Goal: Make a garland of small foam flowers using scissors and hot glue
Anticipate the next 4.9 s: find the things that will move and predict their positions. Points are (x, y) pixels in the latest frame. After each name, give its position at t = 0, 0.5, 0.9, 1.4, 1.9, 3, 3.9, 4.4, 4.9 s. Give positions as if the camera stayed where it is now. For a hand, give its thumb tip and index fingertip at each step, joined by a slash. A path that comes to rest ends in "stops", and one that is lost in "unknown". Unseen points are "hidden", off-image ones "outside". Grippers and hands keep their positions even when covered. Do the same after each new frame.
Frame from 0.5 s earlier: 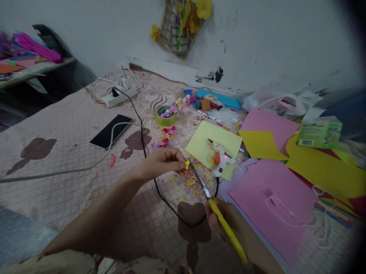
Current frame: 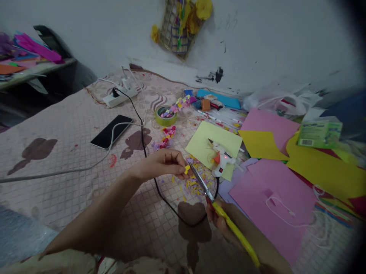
scissors with yellow and red handles: (214, 203) (216, 205) (216, 206) (216, 207) (216, 201) (224, 190) (219, 194) (215, 200) (215, 201)
small yellow foam flower: (186, 169) (186, 171) (186, 173) (185, 173) (187, 170) (207, 194) (201, 169) (194, 165) (192, 166)
left hand: (188, 172)/(185, 172) (187, 174)/(184, 173) (187, 175)/(183, 174) (186, 175)/(183, 174) (190, 174)/(185, 173) (211, 191)/(206, 190) (202, 171)/(196, 172) (197, 167)/(190, 168) (197, 168)/(189, 168)
right hand: (217, 204)/(212, 215) (213, 212)/(218, 224) (213, 223)/(221, 231) (214, 226)/(219, 232) (212, 214)/(216, 222) (209, 198)/(210, 201) (213, 200)/(214, 210) (210, 209)/(215, 219) (209, 211)/(214, 219)

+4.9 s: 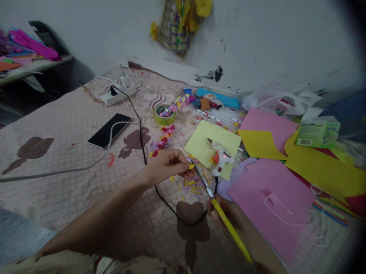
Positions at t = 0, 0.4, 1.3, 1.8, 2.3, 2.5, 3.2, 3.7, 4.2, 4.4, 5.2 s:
small yellow foam flower: (191, 166) (191, 167) (190, 167) (192, 165) (192, 166) (192, 165) (182, 156) (187, 170) (186, 172) stops
left hand: (195, 168)/(187, 167) (194, 168)/(187, 168) (192, 168)/(186, 168) (194, 166)/(189, 168) (195, 166)/(188, 168) (195, 166)/(188, 168) (185, 157)/(179, 159) (191, 171)/(184, 171) (190, 174)/(183, 172) stops
right hand: (208, 211)/(213, 218) (209, 210)/(212, 218) (210, 213)/(215, 220) (205, 212)/(213, 218) (206, 211)/(214, 219) (205, 213)/(213, 218) (210, 209)/(214, 211) (208, 215)/(214, 222) (210, 219)/(213, 223) (211, 220)/(214, 225) (212, 221)/(215, 226)

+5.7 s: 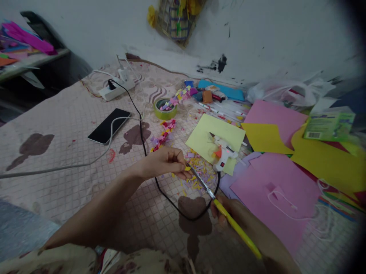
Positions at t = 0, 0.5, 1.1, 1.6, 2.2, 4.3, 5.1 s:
scissors with yellow and red handles: (215, 200) (215, 201) (215, 201) (215, 201) (215, 201) (259, 194) (259, 194)
small yellow foam flower: (188, 168) (188, 168) (188, 169) (188, 169) (188, 169) (193, 175) (194, 174)
left hand: (191, 170)/(184, 168) (191, 170)/(184, 169) (191, 171)/(184, 169) (191, 171)/(184, 170) (191, 171)/(184, 170) (198, 178)/(188, 175) (196, 176)/(188, 175)

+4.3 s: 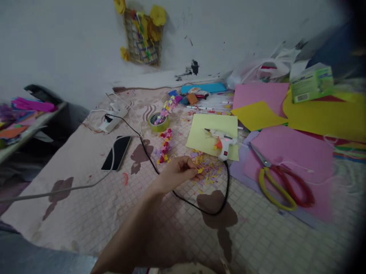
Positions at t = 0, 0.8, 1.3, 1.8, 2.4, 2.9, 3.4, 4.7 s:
small yellow foam flower: (200, 171) (199, 169) (199, 173) (192, 163) (192, 167) (193, 168) (193, 175) (179, 184)
left hand: (204, 172)/(196, 172) (201, 170)/(195, 172) (200, 172)/(200, 175) (192, 167)/(190, 165) (195, 169)/(194, 170) (194, 168)/(193, 171) (191, 171)/(192, 172) (180, 187)/(179, 188)

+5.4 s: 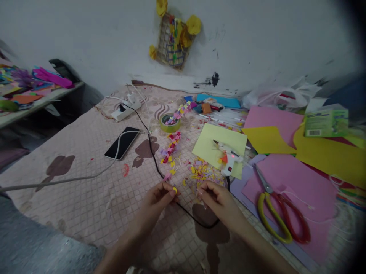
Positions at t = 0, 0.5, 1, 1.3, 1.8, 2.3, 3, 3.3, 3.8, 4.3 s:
small yellow foam flower: (174, 190) (171, 172) (177, 163) (178, 163) (198, 153) (205, 145) (206, 145) (201, 144) (197, 146) (195, 145)
white hot glue gun: (230, 157) (230, 156) (243, 141) (240, 148) (239, 149) (244, 149) (258, 147) (256, 149) (234, 160) (231, 162)
pale yellow sheet: (220, 148) (220, 148) (227, 134) (229, 132) (227, 140) (230, 142) (225, 144) stops
left hand: (176, 191)/(175, 194) (172, 174)/(171, 178) (177, 165)/(175, 167) (178, 164)/(176, 167) (199, 152)/(196, 155) (209, 148)/(206, 148) (207, 147)/(206, 148) (204, 145)/(203, 147) (198, 146)/(197, 149) (197, 146)/(195, 149)
right hand: (199, 190)/(202, 199) (227, 161)/(235, 169) (240, 154)/(240, 155) (230, 160)/(230, 157) (231, 158)/(228, 153) (235, 157)/(232, 157) (250, 158)/(245, 153) (249, 158)/(240, 158) (227, 170)/(228, 185) (224, 172)/(227, 184)

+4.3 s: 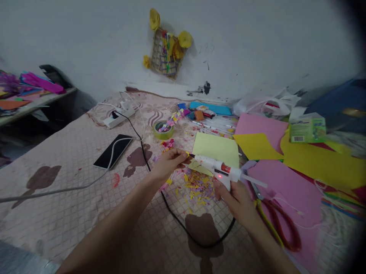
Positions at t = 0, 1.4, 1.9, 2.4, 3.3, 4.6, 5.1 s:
small yellow foam flower: (187, 154) (167, 177) hidden hidden hidden hidden hidden
white hot glue gun: (222, 170) (214, 160) stops
left hand: (189, 154)/(187, 158) (165, 181)/(167, 183) (168, 181)/(170, 185) (168, 180)/(169, 184) (167, 181)/(169, 184) (165, 186)/(166, 180) (177, 197)/(177, 194)
right hand: (215, 181)/(218, 193) (212, 170)/(216, 176) (213, 174)/(215, 177) (213, 175)/(215, 177) (213, 175)/(216, 179) (213, 175)/(215, 178) (213, 175)/(214, 176)

